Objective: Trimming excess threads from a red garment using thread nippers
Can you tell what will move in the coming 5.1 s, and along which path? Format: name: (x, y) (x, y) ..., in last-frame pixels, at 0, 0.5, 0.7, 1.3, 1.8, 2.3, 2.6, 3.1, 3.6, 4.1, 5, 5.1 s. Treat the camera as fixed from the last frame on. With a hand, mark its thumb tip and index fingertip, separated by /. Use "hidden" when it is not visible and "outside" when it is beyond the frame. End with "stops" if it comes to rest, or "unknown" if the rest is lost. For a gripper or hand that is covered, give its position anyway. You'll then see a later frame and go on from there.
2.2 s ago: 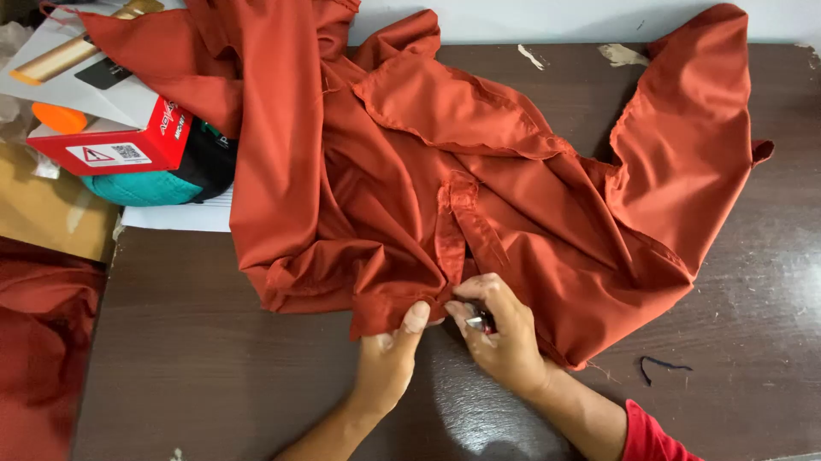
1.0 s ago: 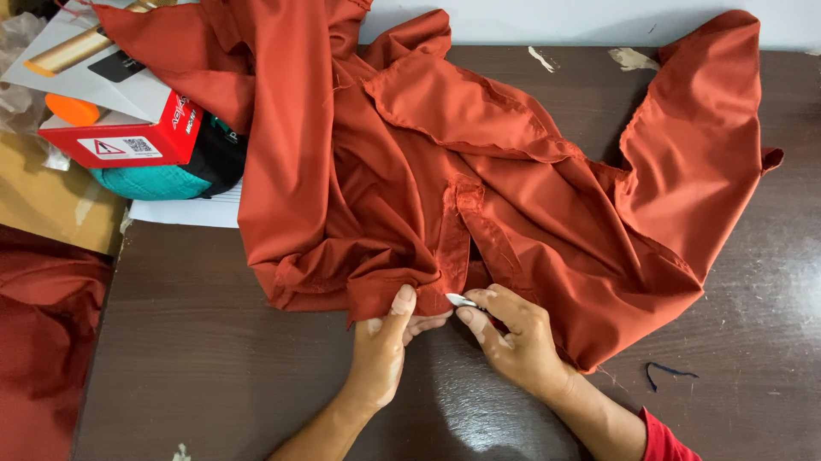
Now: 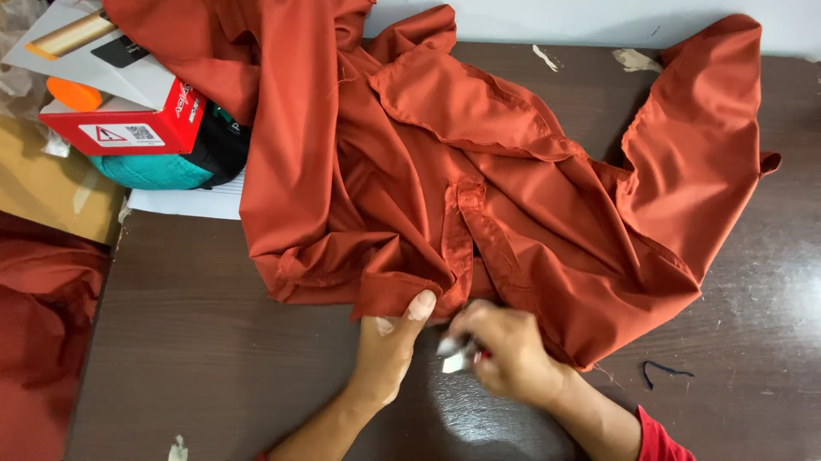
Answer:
red-handled thread nippers: (464, 355) (475, 368) (489, 336) (479, 350) (471, 347) (507, 253) (496, 269) (525, 260) (476, 340) (478, 341) (519, 319) (536, 311)
left hand: (427, 296)/(412, 295) (436, 297)/(426, 304) (446, 308)/(434, 310) (431, 296)/(412, 257) (425, 293)/(411, 316) (422, 298)/(432, 310) (489, 315)/(477, 279) (389, 296)/(392, 327) (410, 306)/(425, 287) (428, 307)/(448, 286) (439, 311)/(438, 344) (436, 315)/(457, 322)
right hand: (477, 346)/(450, 341) (449, 344)/(453, 344) (462, 313)/(468, 308) (448, 327)/(454, 331) (479, 340)/(458, 328) (476, 254)/(479, 263) (457, 281)/(466, 274) (497, 261)/(488, 254) (479, 320)/(459, 312) (486, 331)/(460, 320) (481, 313)/(476, 315) (489, 313)/(484, 315)

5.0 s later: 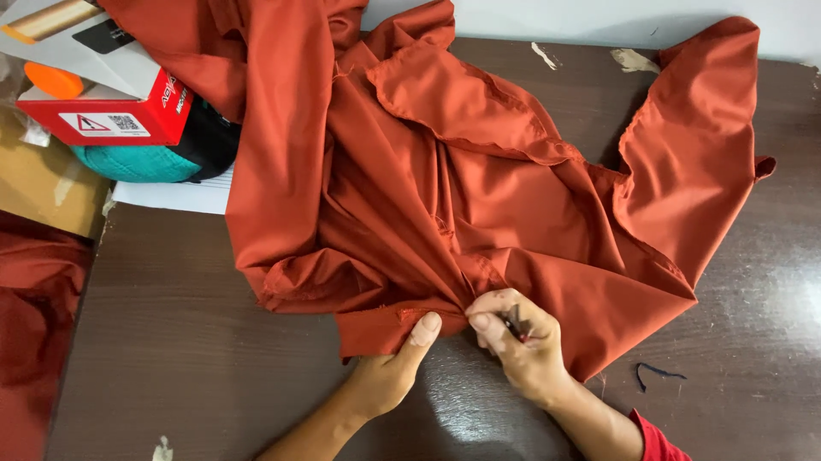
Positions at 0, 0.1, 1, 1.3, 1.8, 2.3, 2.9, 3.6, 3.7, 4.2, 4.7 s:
red-handled thread nippers: (516, 324) (533, 317) (487, 317) (481, 320) (491, 351) (464, 364) (473, 315) (466, 313) (469, 310) (476, 382) (479, 374)
left hand: (435, 316)/(432, 350) (431, 320)/(452, 327) (408, 300)/(394, 338) (414, 304)/(396, 342) (424, 313)/(441, 301) (408, 298)/(410, 325) (397, 287)/(429, 288) (401, 289)/(440, 298) (404, 289)/(439, 285) (377, 274)/(437, 269) (395, 295)/(455, 284)
right hand: (477, 318)/(471, 320) (485, 319)/(480, 319) (465, 329)/(475, 301) (463, 332)/(472, 309) (454, 343)/(464, 305) (441, 404)/(445, 350) (458, 324)/(472, 303) (455, 320)/(468, 305) (455, 320)/(470, 304) (436, 361)/(483, 371) (436, 350)/(447, 335)

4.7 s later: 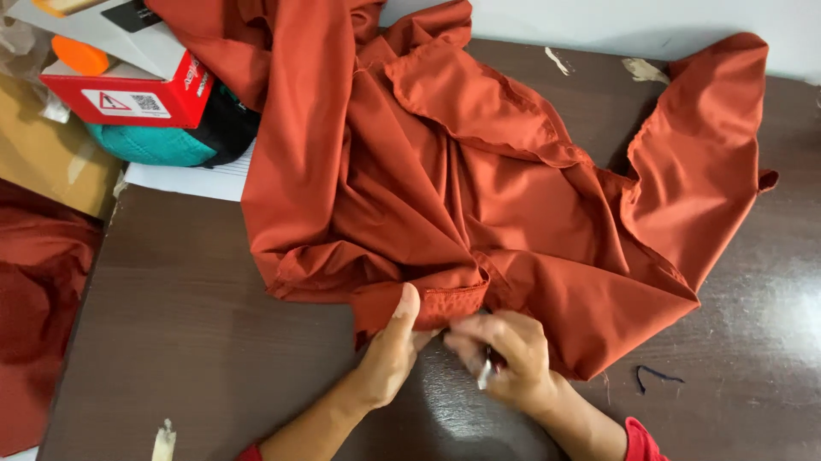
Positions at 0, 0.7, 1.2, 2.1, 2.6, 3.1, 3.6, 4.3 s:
red-handled thread nippers: (489, 366) (500, 338) (511, 346) (484, 384) (509, 329) (449, 408) (507, 315) (502, 331)
left hand: (408, 286)/(466, 278) (437, 303)/(401, 343) (415, 284)/(385, 327) (416, 282)/(380, 327) (386, 274)/(425, 282) (398, 280)/(455, 287) (459, 321)/(445, 340) (448, 311)/(454, 290)
right hand: (446, 341)/(458, 327) (479, 304)/(477, 293) (469, 329)/(479, 336) (451, 416)/(465, 400) (467, 310)/(466, 304) (415, 379)/(422, 382) (497, 292)/(480, 277) (457, 324)/(474, 306)

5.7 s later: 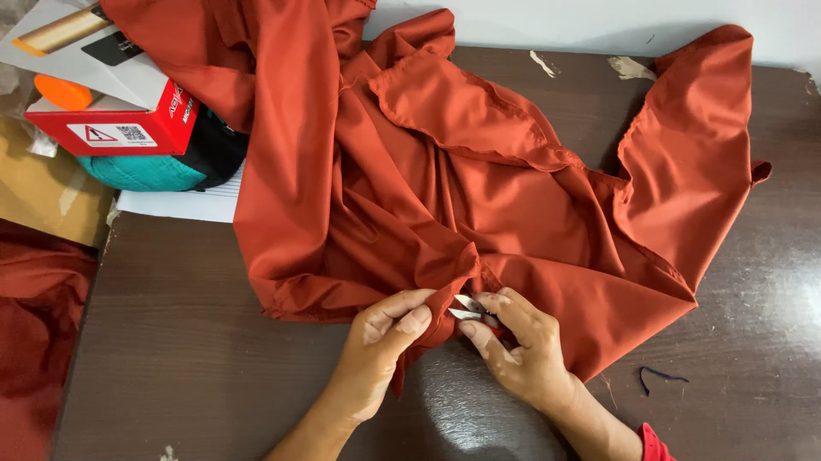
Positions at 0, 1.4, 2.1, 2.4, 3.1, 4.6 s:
red-handled thread nippers: (477, 311) (476, 322) (476, 324) (472, 329) (463, 357) (502, 300)
left hand: (427, 313)/(445, 292) (434, 314)/(448, 303) (422, 308)/(434, 306) (429, 314)/(439, 312) (428, 314)/(437, 315) (420, 302)/(443, 293)
right hand: (463, 324)/(471, 304) (460, 334)/(473, 308) (461, 336)/(473, 310) (459, 341)/(471, 313) (452, 371)/(448, 355) (468, 305)/(468, 322)

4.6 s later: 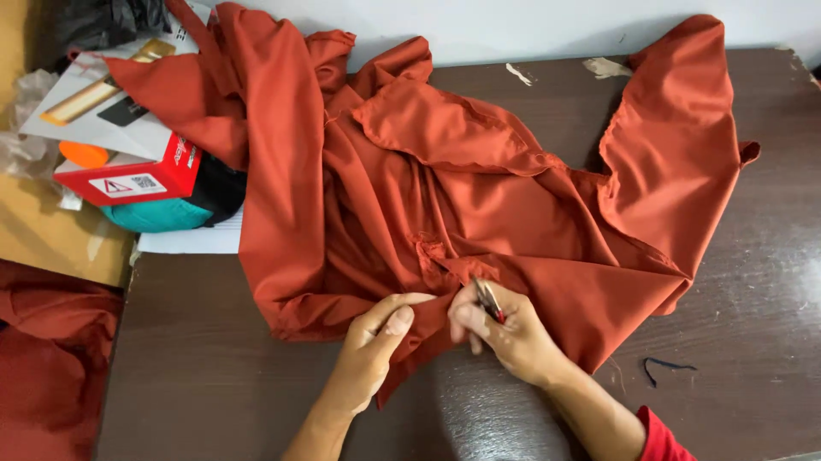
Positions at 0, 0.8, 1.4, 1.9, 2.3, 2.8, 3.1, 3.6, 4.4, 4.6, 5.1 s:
red-handled thread nippers: (489, 301) (468, 294) (463, 307) (443, 368) (477, 314) (508, 294) (484, 327) (463, 414) (481, 326) (485, 334) (461, 319)
left hand: (412, 310)/(435, 300) (389, 303)/(393, 302) (393, 307)/(400, 303) (393, 306)/(398, 301) (398, 305)/(425, 295) (435, 321)/(428, 332) (408, 303)/(408, 318) (395, 298)/(397, 295) (436, 329)/(433, 328) (433, 325)/(430, 322) (420, 319)/(430, 312)
right hand: (457, 308)/(460, 325) (457, 304)/(459, 284) (451, 318)/(456, 295) (445, 380)/(440, 363) (447, 318)/(449, 333) (473, 292)/(478, 304) (451, 323)/(458, 334) (435, 425)/(425, 431) (450, 325)/(452, 333) (448, 352)/(454, 358) (447, 333)/(458, 322)

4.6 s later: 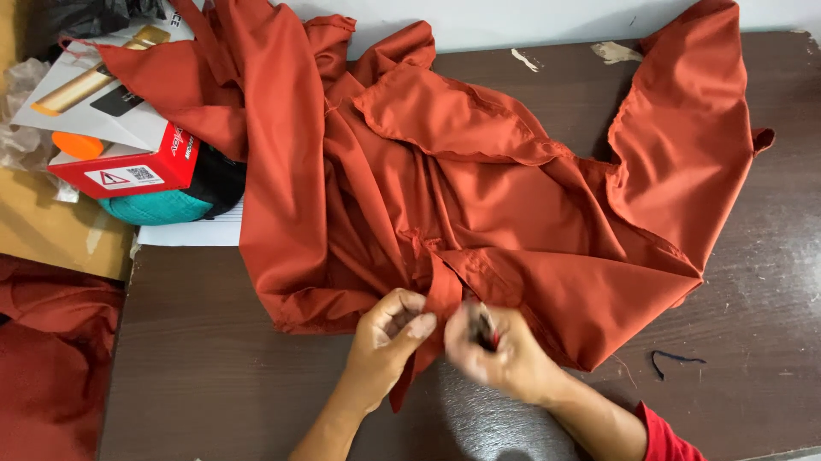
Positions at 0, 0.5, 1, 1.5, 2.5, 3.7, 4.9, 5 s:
rust-red garment: (448, 192) (448, 191) (448, 193) (447, 194) (447, 195) (448, 184) (428, 179) (428, 178)
red-handled thread nippers: (485, 328) (461, 312) (463, 310) (457, 317) (456, 317) (505, 258) (470, 321) (472, 320)
left hand: (432, 318)/(430, 315) (420, 313)/(429, 305) (429, 318)/(434, 310) (419, 312)/(423, 303) (423, 314)/(423, 297) (384, 313)/(413, 288) (444, 336)/(448, 310) (449, 328)/(458, 318)
right hand: (448, 346)/(454, 352) (446, 326)/(458, 315) (452, 320)/(455, 308) (443, 330)/(460, 319) (447, 329)/(463, 328) (500, 266)/(549, 207) (463, 319)/(449, 300) (475, 323)/(462, 308)

